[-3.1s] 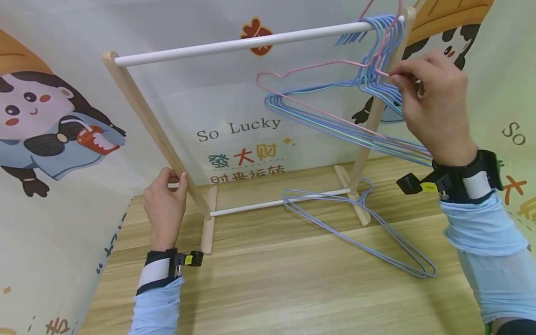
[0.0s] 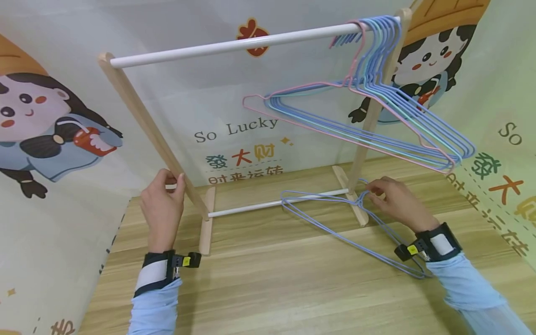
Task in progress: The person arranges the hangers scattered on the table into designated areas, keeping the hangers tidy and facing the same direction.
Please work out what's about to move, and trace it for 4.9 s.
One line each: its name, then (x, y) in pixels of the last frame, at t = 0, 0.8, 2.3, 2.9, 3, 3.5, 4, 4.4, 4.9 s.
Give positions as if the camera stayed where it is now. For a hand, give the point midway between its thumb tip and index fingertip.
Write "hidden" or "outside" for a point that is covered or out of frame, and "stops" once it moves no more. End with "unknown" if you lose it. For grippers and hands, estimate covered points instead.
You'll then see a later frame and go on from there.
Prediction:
blue wire hanger: (362, 226) (361, 225) (360, 224) (361, 222) (361, 222) (365, 217) (369, 215) (371, 214) (363, 216)
right hand: (354, 192) (350, 206) (351, 206) (353, 200) (353, 198) (359, 191) (367, 189) (367, 192) (357, 195)

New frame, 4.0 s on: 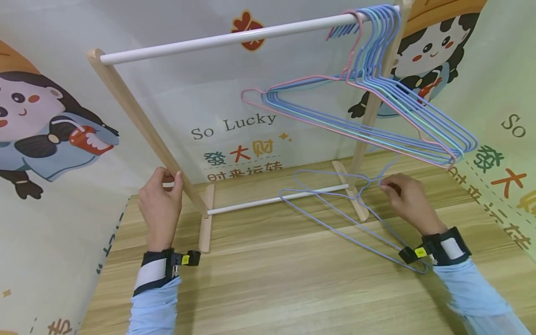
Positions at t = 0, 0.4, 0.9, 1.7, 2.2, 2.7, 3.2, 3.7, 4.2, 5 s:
blue wire hanger: (368, 211) (370, 211) (361, 213) (352, 201) (350, 194) (351, 185) (353, 168) (356, 149) (358, 124) (354, 95)
right hand: (367, 185) (367, 188) (357, 191) (346, 178) (347, 172) (346, 164) (348, 145) (352, 125) (359, 100) (350, 71)

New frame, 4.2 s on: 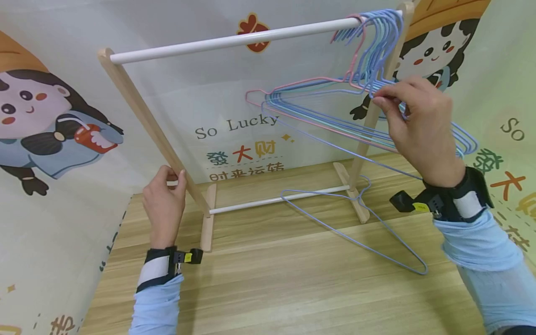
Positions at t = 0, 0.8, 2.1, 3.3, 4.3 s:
blue wire hanger: (360, 126) (356, 98) (350, 116) stops
right hand: (362, 102) (353, 73) (357, 113) (337, 173) (349, 200)

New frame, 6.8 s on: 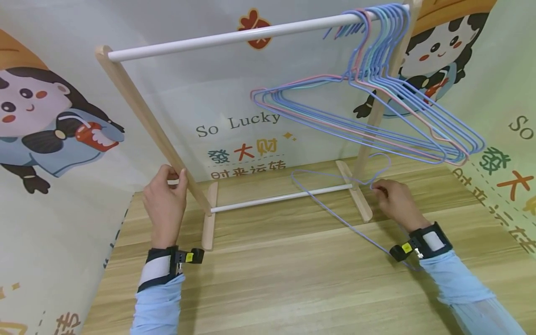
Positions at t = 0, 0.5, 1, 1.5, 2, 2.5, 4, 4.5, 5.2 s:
blue wire hanger: (365, 214) (369, 211) (376, 212) (380, 212) (381, 213) (371, 225) (350, 177) (360, 151) (356, 110)
right hand: (361, 188) (363, 185) (372, 185) (375, 187) (376, 190) (366, 200) (347, 156) (357, 129) (355, 83)

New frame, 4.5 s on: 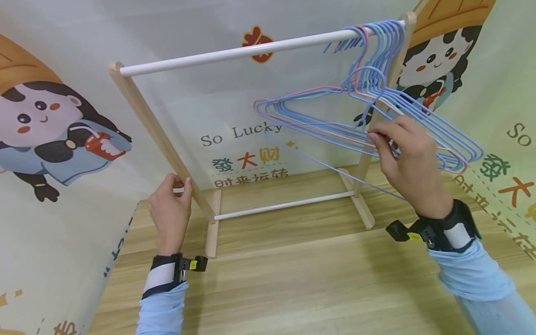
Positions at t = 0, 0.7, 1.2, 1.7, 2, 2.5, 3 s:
blue wire hanger: (360, 158) (356, 119) (350, 121) stops
right hand: (357, 137) (354, 93) (344, 95) (343, 102) (355, 106) (394, 110) (417, 107)

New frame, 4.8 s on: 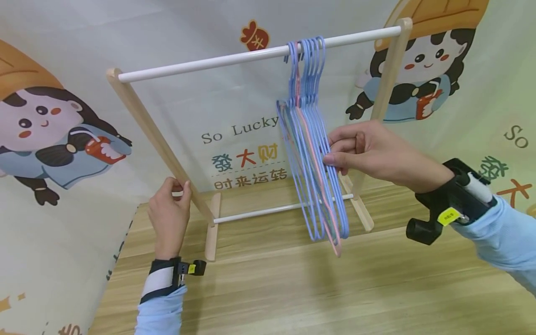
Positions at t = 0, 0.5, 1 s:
pink wire hanger: (309, 154) (285, 152) hidden
blue wire hanger: (303, 154) (282, 151) hidden
blue wire hanger: (298, 155) (277, 153) hidden
bunch of blue hangers: (316, 149) (297, 148) hidden
right hand: (314, 158) (294, 162) unknown

